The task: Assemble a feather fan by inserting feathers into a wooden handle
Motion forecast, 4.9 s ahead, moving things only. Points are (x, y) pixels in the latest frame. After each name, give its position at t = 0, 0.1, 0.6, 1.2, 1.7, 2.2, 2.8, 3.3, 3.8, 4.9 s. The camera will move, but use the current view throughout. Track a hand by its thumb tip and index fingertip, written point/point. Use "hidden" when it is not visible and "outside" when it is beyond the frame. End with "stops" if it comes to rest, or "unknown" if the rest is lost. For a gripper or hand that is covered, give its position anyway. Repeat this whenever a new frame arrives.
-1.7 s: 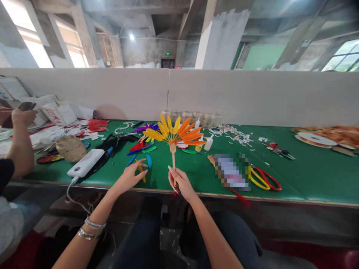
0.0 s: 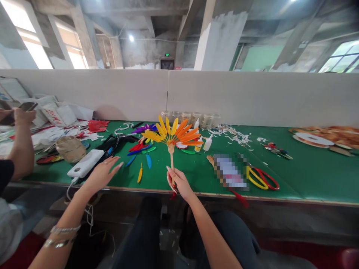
yellow feather: (140, 174) (140, 174) (140, 174) (140, 174) (139, 185) (126, 176) (137, 159) (145, 161) (140, 152) (141, 145)
blue feather: (131, 161) (133, 159) (145, 156) (145, 156) (145, 156) (145, 156) hidden hidden hidden hidden
left hand: (120, 166)/(122, 160) (129, 169)/(133, 164) (136, 178)/(137, 167) (122, 185)/(116, 189) (142, 193)/(146, 176) (125, 174)/(129, 174) (141, 159)/(144, 156) (147, 160)/(146, 160) (150, 151)/(148, 154) (152, 147)/(150, 147)

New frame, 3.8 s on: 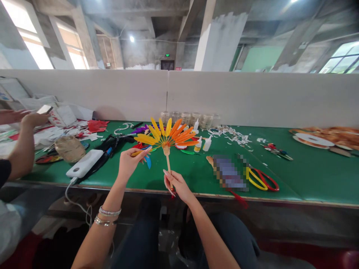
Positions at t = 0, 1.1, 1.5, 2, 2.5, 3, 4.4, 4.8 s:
yellow and orange feather fan with wooden handle: (167, 144) (164, 145) (164, 146) (164, 146) stops
yellow feather: (139, 152) (139, 145) (140, 145) (140, 145) (139, 145) (135, 149) stops
left hand: (148, 151)/(147, 154) (150, 147)/(149, 147) (150, 145)/(147, 154) (154, 146)/(152, 152) (154, 147)/(152, 153) (161, 143)/(162, 141) stops

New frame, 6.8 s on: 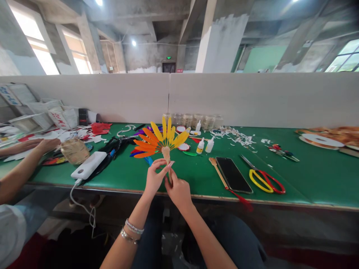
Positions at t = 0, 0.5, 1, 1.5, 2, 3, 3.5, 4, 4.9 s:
yellow and orange feather fan with wooden handle: (165, 147) (169, 153) (170, 161) stops
glue bottle with yellow label: (200, 147) (200, 147) (200, 147) (200, 147) (201, 144) (158, 157) (163, 163) (160, 156) (167, 151)
left hand: (170, 165)/(170, 163) (172, 165)/(173, 168) (171, 169)/(169, 170) (163, 162)/(167, 164) (164, 162)/(167, 165) (161, 161)/(160, 157) (166, 166)/(165, 161) (156, 150)/(159, 150) (176, 152)/(165, 152)
right hand: (168, 177)/(168, 169) (168, 177)/(169, 188) (168, 181)/(170, 191) (193, 156)/(196, 157) (196, 144)/(204, 142) (174, 160)/(174, 154) unknown

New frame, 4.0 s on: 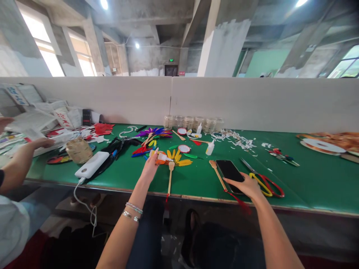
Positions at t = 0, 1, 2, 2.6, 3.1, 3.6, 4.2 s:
glue bottle with yellow label: (162, 158) (168, 153) (166, 152) (169, 151) (168, 147) (171, 150) (173, 152)
left hand: (158, 151)/(161, 151) (177, 154)/(166, 154) (171, 152)/(164, 152) (168, 147)/(169, 147) (165, 143)/(169, 142) (167, 147)/(176, 147) (174, 155)/(173, 155)
right hand: (225, 177)/(236, 173) (225, 177)/(236, 174) (182, 158)/(183, 152) (168, 150)/(169, 152) (168, 148)/(170, 150) (168, 152)/(171, 154) (170, 152)/(177, 155)

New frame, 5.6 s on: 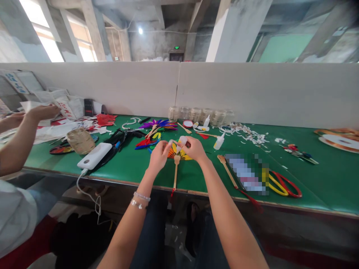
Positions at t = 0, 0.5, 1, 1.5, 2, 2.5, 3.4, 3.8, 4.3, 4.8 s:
left hand: (171, 147)/(171, 147) (180, 173)/(172, 178) (178, 174)/(173, 179) stops

